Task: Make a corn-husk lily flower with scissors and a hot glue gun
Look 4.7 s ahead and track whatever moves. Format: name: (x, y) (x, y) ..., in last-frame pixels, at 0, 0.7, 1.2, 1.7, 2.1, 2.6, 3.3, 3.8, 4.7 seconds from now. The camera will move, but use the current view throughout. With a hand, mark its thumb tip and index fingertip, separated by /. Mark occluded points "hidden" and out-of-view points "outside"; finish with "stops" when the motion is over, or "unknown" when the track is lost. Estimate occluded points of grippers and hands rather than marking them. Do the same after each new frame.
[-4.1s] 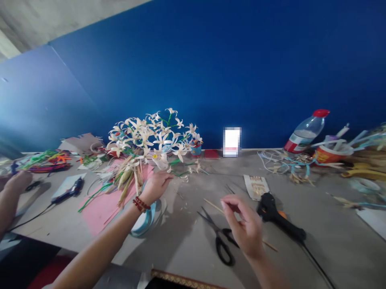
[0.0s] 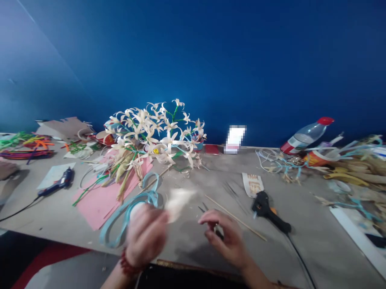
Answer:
wide pale corn husk: (155, 183) (210, 206) (222, 206) (216, 201) (208, 201) (207, 203) (207, 203) (206, 203) (176, 172)
right hand: (205, 227)/(203, 223) (210, 213)/(212, 229) (212, 214)/(207, 208) (209, 210)/(211, 217) (208, 215)/(211, 220) (208, 215)/(211, 220) (209, 216)/(213, 221) (208, 215)/(212, 220) (286, 199)/(288, 203)

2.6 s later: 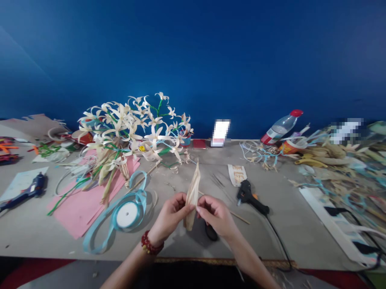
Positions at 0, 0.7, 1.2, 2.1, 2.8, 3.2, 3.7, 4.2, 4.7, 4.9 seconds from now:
wide pale corn husk: (192, 196) (193, 196) (192, 196) (163, 168) (160, 164) stops
narrow corn husk strip: hidden hidden hidden (268, 182) (214, 189) (206, 191) (208, 191) (208, 183) (226, 196) (216, 193)
wooden skewer: (232, 214) (232, 214) (232, 214) (232, 214) (232, 214) (232, 214) (232, 214) (217, 202) (201, 208) (200, 208)
left hand: (195, 204)/(190, 207) (194, 206)/(194, 208) (193, 204)/(194, 208) (159, 176)/(158, 180) (195, 204)/(199, 219) (198, 207)/(196, 217) (192, 212)/(191, 217) (192, 205)/(190, 207) (195, 207)/(195, 211) (194, 208)/(195, 212)
right hand: (196, 207)/(199, 211) (197, 208)/(201, 212) (196, 207)/(200, 211) (265, 185)/(267, 188) (198, 202)/(198, 206) (199, 205)/(197, 206) (203, 198)/(204, 207) (223, 202)/(221, 207) (197, 208)/(195, 213) (196, 207)/(196, 216)

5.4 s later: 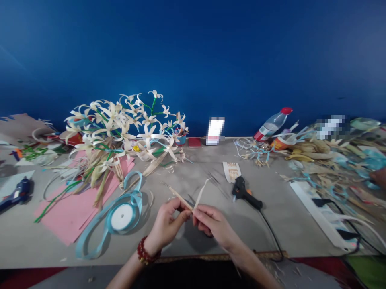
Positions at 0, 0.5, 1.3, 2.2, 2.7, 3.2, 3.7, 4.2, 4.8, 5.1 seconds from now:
narrow corn husk strip: (202, 191) (206, 195) (203, 197) (189, 202) (195, 199) (195, 206) (195, 201) (195, 209) (201, 206) (200, 203)
wooden skewer: (197, 214) (202, 206) (199, 209) (200, 219) (199, 215) (199, 218) (202, 219) (199, 220) (208, 218) (204, 220)
left hand: (190, 210)/(189, 215) (190, 205)/(187, 210) (192, 208)/(191, 212) (192, 215)/(193, 219) (192, 213)/(192, 216) (193, 216)/(193, 220) (191, 216)/(193, 216) (191, 216)/(190, 220) (189, 218)/(192, 211) (198, 221)/(199, 219)
right hand: (194, 209)/(196, 223) (200, 208)/(196, 213) (196, 206)/(196, 219) (196, 212)/(200, 228) (196, 210)/(197, 225) (196, 214)/(197, 228) (198, 211)/(199, 228) (195, 214)/(198, 231) (203, 213)/(206, 231) (200, 215)/(201, 231)

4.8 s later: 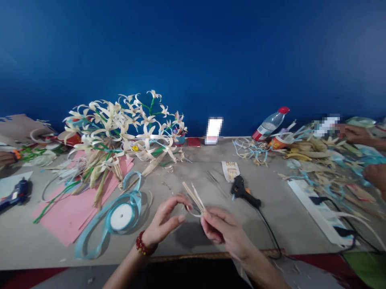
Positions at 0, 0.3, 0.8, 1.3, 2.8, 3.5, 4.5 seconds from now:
narrow corn husk strip: (200, 205) (199, 202) (202, 207) (203, 205) (207, 214) (199, 197) (208, 275)
wooden skewer: (207, 216) (203, 218) (204, 219) (203, 219) (226, 215) (218, 196) (218, 196)
left hand: (188, 217)/(191, 210) (197, 220)/(198, 217) (195, 220)/(194, 221) (199, 222)/(198, 215) (193, 216)/(190, 218) (195, 206)/(193, 208) (187, 235)/(189, 227)
right hand: (203, 212)/(205, 229) (199, 213)/(201, 229) (201, 216)/(205, 235) (200, 214)/(203, 231) (229, 205)/(235, 228) (202, 214)/(200, 206) (202, 238)/(199, 236)

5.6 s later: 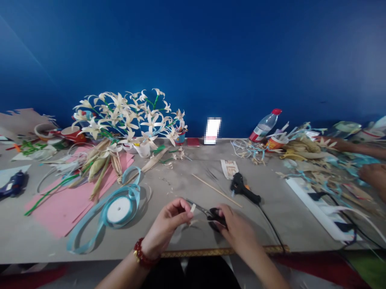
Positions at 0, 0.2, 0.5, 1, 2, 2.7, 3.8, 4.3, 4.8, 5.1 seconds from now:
narrow corn husk strip: (191, 214) (193, 214) (192, 208) (195, 199) (200, 199) (199, 204) (185, 230) (185, 230) (190, 229) (192, 223)
black-handled scissors: (210, 215) (214, 215) (216, 206) (211, 219) (206, 219) (212, 222) (218, 245) (222, 247) (226, 219) (221, 214)
left hand: (195, 212)/(190, 214) (196, 212)/(190, 215) (194, 207)/(191, 210) (195, 200)/(194, 206) (199, 201)/(197, 208) (199, 206)/(196, 213) (199, 225)/(191, 222) (200, 224)/(194, 222) (206, 227)/(199, 225) (207, 219)/(201, 218)
right hand: (218, 219)/(215, 213) (221, 219)/(221, 219) (218, 211)/(215, 211) (210, 229)/(206, 227) (206, 228)/(205, 228) (213, 234)/(212, 235) (224, 266)/(226, 254) (226, 268)/(231, 258) (214, 234)/(215, 221) (210, 227)/(213, 218)

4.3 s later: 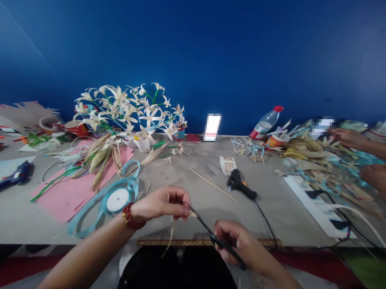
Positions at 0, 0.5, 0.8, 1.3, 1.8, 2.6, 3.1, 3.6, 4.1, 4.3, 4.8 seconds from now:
narrow corn husk strip: (178, 218) (183, 218) (185, 213) (191, 201) (188, 203) (197, 193) (189, 186) (184, 184) stops
black-handled scissors: (213, 236) (218, 210) (214, 205) (209, 217) (217, 211) (222, 198) (206, 212) (203, 216) stops
left hand: (192, 213)/(187, 211) (198, 216)/(192, 215) (199, 209)/(194, 208) (197, 195)/(194, 197) (197, 197)/(193, 198) (196, 200)/(199, 202) (194, 194)/(193, 199) (191, 193)/(189, 198) stops
right hand: (216, 256)/(222, 247) (206, 223)/(208, 212) (202, 216)/(206, 210) (210, 226)/(205, 224) (210, 218)/(212, 215) (203, 202)/(208, 199) (199, 222)/(203, 219) (199, 228)/(202, 225) stops

